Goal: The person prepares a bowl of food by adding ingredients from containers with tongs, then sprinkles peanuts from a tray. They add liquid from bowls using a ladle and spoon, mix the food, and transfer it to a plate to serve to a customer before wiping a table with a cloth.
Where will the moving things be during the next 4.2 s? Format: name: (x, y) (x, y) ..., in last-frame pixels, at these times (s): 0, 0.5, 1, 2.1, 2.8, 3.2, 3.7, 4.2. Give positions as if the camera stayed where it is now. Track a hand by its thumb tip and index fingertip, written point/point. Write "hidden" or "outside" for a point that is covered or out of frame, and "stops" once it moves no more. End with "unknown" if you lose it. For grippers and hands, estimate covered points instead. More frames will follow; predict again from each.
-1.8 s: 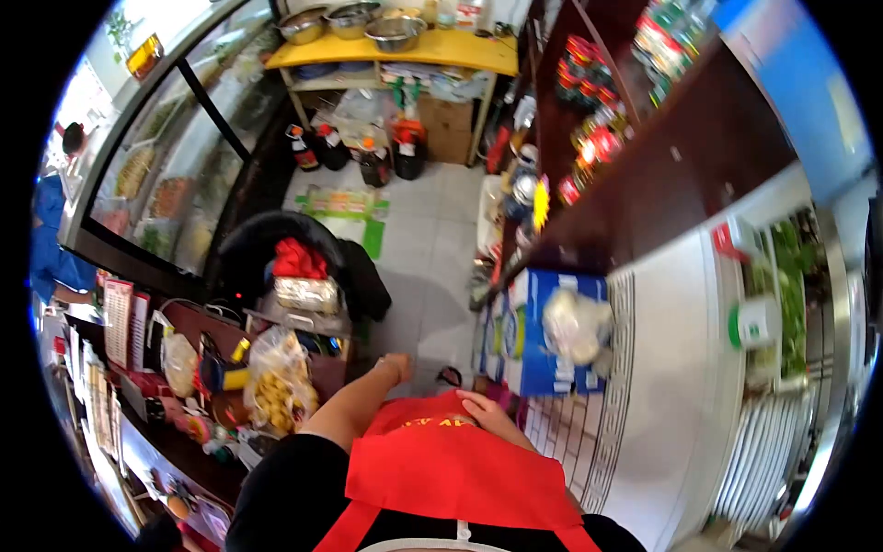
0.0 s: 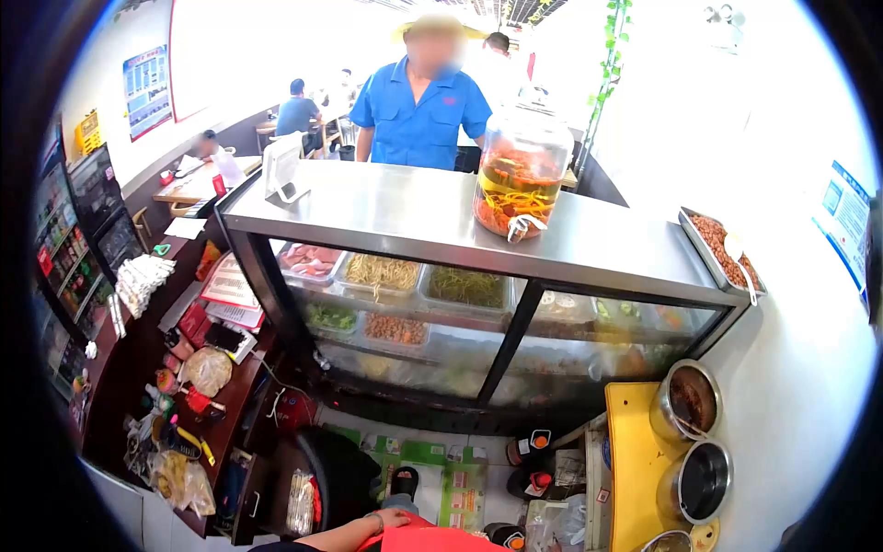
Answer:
steel mixing bowl: (668, 544) (668, 544) (668, 544) (326, 363) (233, 398) (242, 376) (264, 362) (293, 352)
black-framed sliding glass door: (393, 328) (393, 328) (393, 328) (393, 328) (388, 318) (414, 325) (476, 328) (567, 349)

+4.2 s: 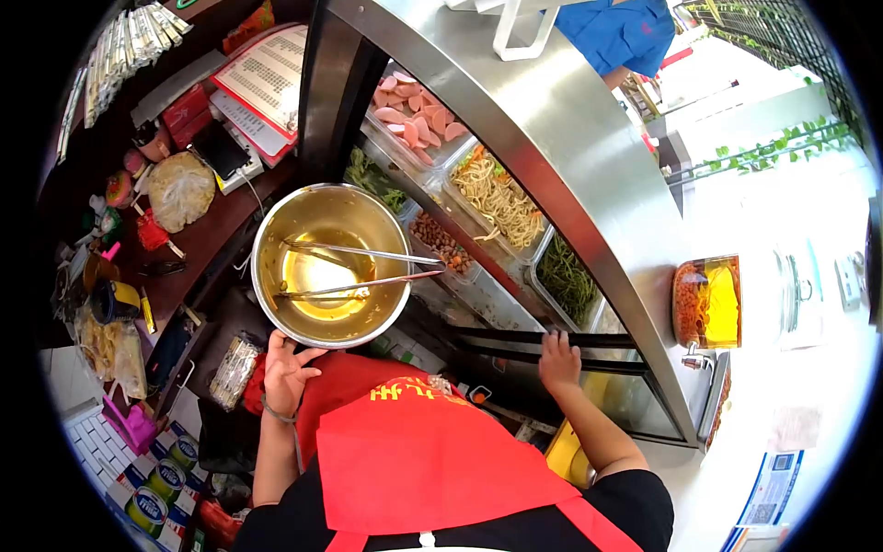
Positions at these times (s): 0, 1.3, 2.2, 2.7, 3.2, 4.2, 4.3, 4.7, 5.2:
steel mixing bowl: (331, 265) (317, 238) (416, 261) (454, 274) (462, 277) (584, 324) (594, 334) (567, 304) (525, 305)
metal tongs: (362, 270) (463, 153) (541, 247) (548, 275) (551, 280) (544, 311) (535, 306) (523, 348) (585, 321)
black-framed sliding glass door: (586, 386) (619, 395) stops
portion of pink sausage slices: hidden (440, 119) (384, 313) (384, 313) (384, 313) hidden hidden hidden hidden
portion of pale noodle strips: hidden hidden (505, 218) (505, 218) (518, 228) (528, 326) stops
left hand: (292, 359)/(293, 321) (287, 331)/(295, 297) (337, 343)/(358, 305) (354, 348)/(376, 315) (346, 352)/(367, 317) (365, 350)/(387, 313) (363, 346)/(385, 311) (367, 343)/(384, 305) (394, 345)/(414, 318)
right hand: (546, 348)/(547, 330) (471, 139)/(453, 154) (540, 275)/(545, 274) (543, 288)/(553, 275) (545, 290)/(558, 278) (550, 367)/(568, 337) (539, 348)/(558, 322) (560, 399)/(557, 369) (577, 333)/(584, 325)

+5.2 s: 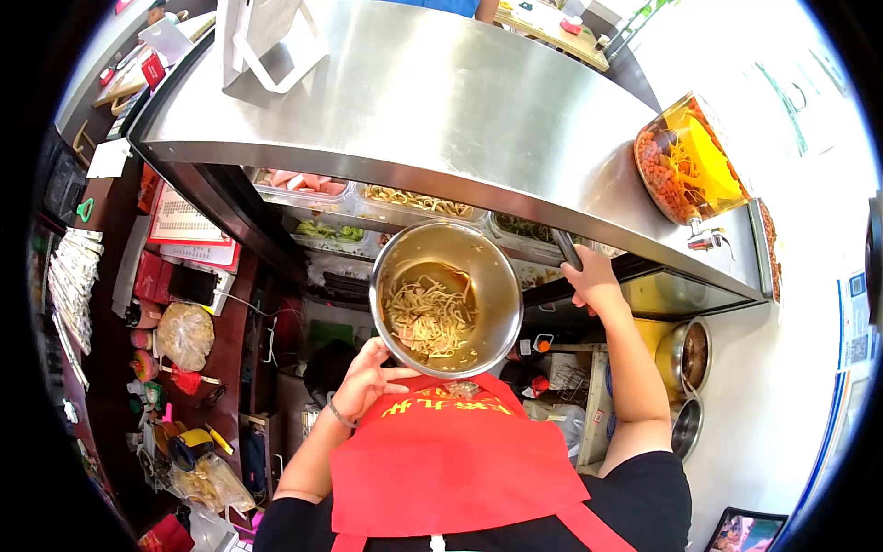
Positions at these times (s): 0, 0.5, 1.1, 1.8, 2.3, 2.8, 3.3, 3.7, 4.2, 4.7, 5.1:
steel mixing bowl: (446, 298) (486, 304) (489, 304) (482, 305) (460, 304) (462, 303) (464, 303) (463, 303) (379, 316) (331, 307) (320, 298)
metal tongs: (567, 250) (587, 296) (591, 302) (533, 326) (535, 290) (543, 350) (556, 296) (533, 345) (403, 298) (336, 226) (367, 260)
portion of green seaweed strips: (531, 229) (512, 271) (487, 281) (453, 296) stops
portion of leafy greens: hidden hidden hidden hidden hidden hidden hidden hidden hidden (340, 213) (350, 279)
left hand: (384, 373)/(394, 339) (414, 363)/(435, 332) (422, 364)/(440, 333) (418, 369)/(434, 337) (401, 372)/(414, 339) (401, 370)/(415, 336) (402, 368)/(414, 340) (399, 369)/(414, 339) (362, 380)/(360, 357) (344, 358)/(335, 343) (333, 346)/(326, 334)
right hand: (566, 265)/(573, 251) (607, 351)/(607, 329) (607, 354)/(601, 332) (561, 363)/(556, 349) (560, 334)/(559, 320) (576, 379)/(574, 356) (581, 343)/(579, 332) (563, 389)/(564, 359) (436, 327)/(436, 298) (341, 243)/(350, 243) (380, 282)/(385, 276)

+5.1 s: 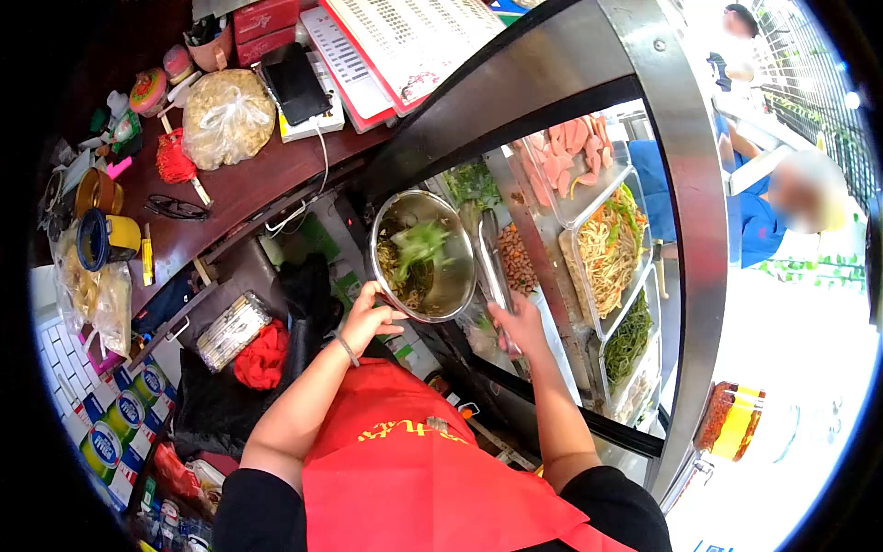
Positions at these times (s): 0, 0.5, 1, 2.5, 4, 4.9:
steel mixing bowl: (422, 255) (430, 257) (442, 275) (466, 311) (368, 294) (315, 290)
metal tongs: (494, 270) (454, 207) (505, 301) (493, 310) (354, 274) (354, 274)
black-framed sliding glass door: (614, 455) (614, 455) (614, 455) (614, 455) (591, 443) (595, 374)
portion of leafy greens: (422, 243) (355, 225) stops
portion of peanuts: hidden hidden (518, 285) (504, 290) (323, 246) (323, 246)
left hand: (390, 310)/(391, 289) (385, 307)/(388, 289) (392, 320)/(393, 302) (414, 345)/(419, 329) (308, 373)/(306, 328) (291, 377)/(282, 331)
right hand: (490, 301)/(491, 296) (468, 239)/(467, 244) (524, 314)/(522, 322) (518, 334)/(520, 335) (600, 418)/(616, 410) (569, 333)/(597, 315)

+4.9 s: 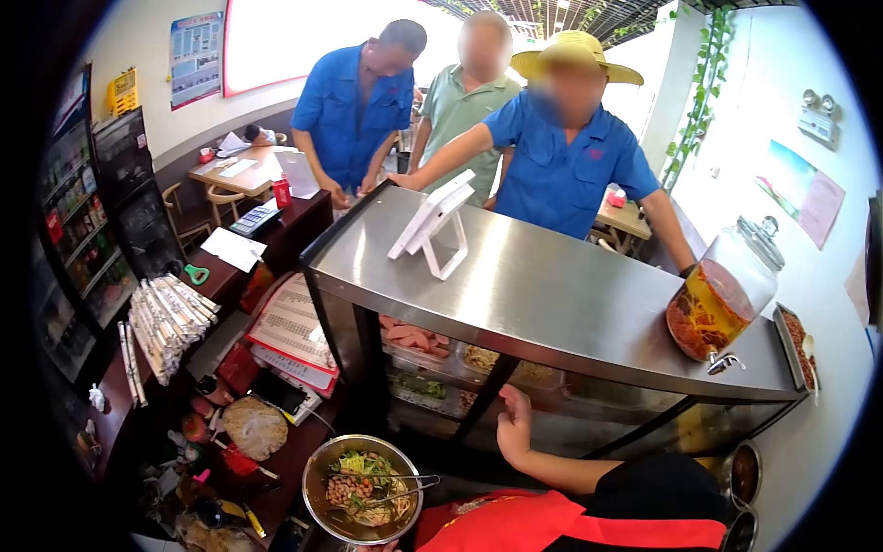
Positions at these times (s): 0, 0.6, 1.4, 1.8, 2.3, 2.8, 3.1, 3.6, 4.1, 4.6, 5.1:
steel mixing bowl: (362, 489) (352, 490) (381, 462) (372, 468) (405, 473) (425, 490) (446, 479) (532, 495) (635, 485) (696, 458) (699, 458)
metal tongs: (389, 487) (389, 487) (389, 487) (389, 487) (389, 487) (389, 487) (389, 487) (574, 501) (666, 487) (741, 416) (737, 416)
black-framed sliding glass door: (559, 411) (500, 415) (476, 407) stops
black-framed sliding glass door: (697, 428) (697, 428) (680, 429) (627, 425) (577, 423) (557, 426) (563, 423) (537, 423) stops
left hand: (376, 541)/(360, 522) (378, 539)/(362, 517) (376, 533)/(361, 506) (367, 537)/(353, 511) (400, 541)/(381, 517) (430, 551)/(411, 528) (444, 550)/(429, 525) (495, 534)/(500, 509) (596, 516)/(604, 499) (670, 501)/(670, 485) (678, 500)/(676, 483)
right hand: (502, 409)/(503, 386) (413, 385)/(403, 368) (673, 421)/(675, 417) (552, 415)/(552, 405) (679, 428)/(677, 424) (684, 409)/(676, 399) (678, 407)/(668, 395) (593, 501)/(608, 470) (665, 508)/(672, 483) (731, 428)/(729, 425) (730, 411)/(724, 416)

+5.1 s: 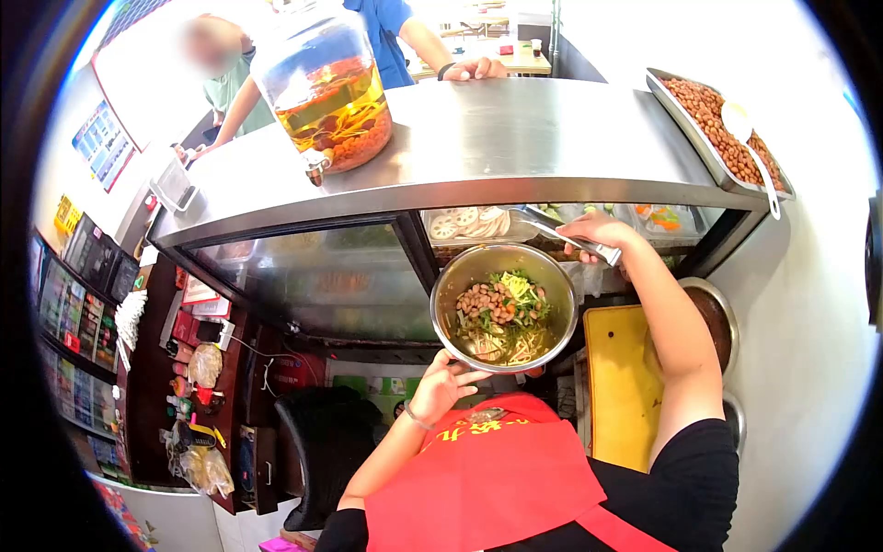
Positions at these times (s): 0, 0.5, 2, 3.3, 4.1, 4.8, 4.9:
steel mixing bowl: (504, 308) (504, 309) (527, 306) (569, 302) (575, 302) stops
metal tongs: (566, 235) (575, 233) (593, 225) (692, 238) (659, 237) (653, 288) (647, 247)
portion of lotus root slices: (483, 221) (504, 221) (539, 311) stops
portion of cucumber chunks: hidden hidden (571, 215) (589, 294) stops
portion of translucent slices with carrot: hidden hidden hidden (657, 216) (636, 221) (553, 291) (553, 291)
left hand: (455, 373)/(465, 346) (451, 372)/(461, 351) (470, 365)/(486, 333) (500, 345)/(519, 319) (501, 330)/(523, 312) (505, 319)/(525, 305) (509, 320)/(527, 306)
right hand: (560, 229)/(563, 238) (579, 224)/(579, 234) (567, 187)/(568, 188) (684, 232)/(694, 241) (658, 223)/(655, 227) (656, 294)/(660, 288) (653, 264)/(664, 270)

